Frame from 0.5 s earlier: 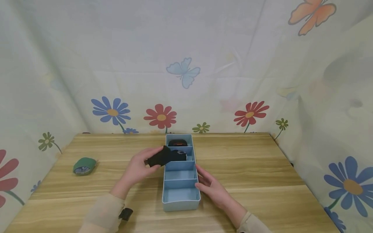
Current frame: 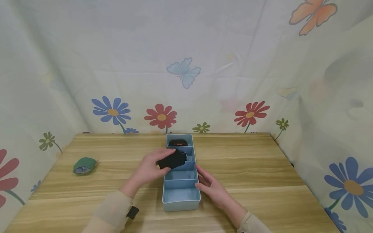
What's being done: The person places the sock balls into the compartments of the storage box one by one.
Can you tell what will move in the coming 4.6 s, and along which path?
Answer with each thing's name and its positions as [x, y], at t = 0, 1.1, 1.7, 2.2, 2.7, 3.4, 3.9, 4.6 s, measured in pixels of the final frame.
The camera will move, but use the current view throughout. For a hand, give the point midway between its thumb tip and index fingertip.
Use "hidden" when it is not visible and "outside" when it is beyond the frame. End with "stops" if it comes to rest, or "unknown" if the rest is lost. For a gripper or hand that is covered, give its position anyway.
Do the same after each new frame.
black sock ball: [173, 160] [181, 170] [182, 171] [180, 173] stops
left hand: [170, 158] [180, 167] [181, 168] [181, 168] [176, 164] [164, 157] [147, 149] [123, 145]

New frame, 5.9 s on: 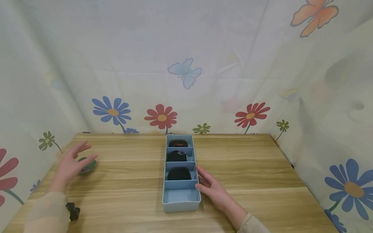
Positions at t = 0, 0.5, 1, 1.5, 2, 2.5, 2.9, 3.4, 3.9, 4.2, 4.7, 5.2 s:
green sock ball: [87, 166] [87, 166] [87, 166] [85, 165] [86, 166] [88, 167] [91, 168] [99, 165] [108, 163] [114, 161] [126, 162] [141, 166]
left hand: [91, 146] [89, 151] [88, 154] [89, 158] [89, 160] [91, 162] [93, 162] [100, 160] [109, 157] [114, 156] [126, 157] [141, 161]

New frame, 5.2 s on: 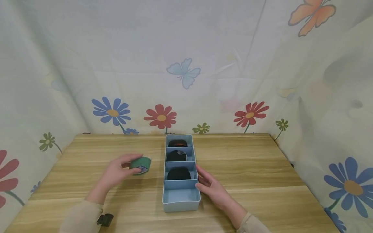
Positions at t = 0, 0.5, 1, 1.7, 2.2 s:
green sock ball: [140, 166] [154, 169] [169, 176] [180, 184] [180, 188]
left hand: [140, 160] [153, 164] [169, 172] [180, 181] [182, 183]

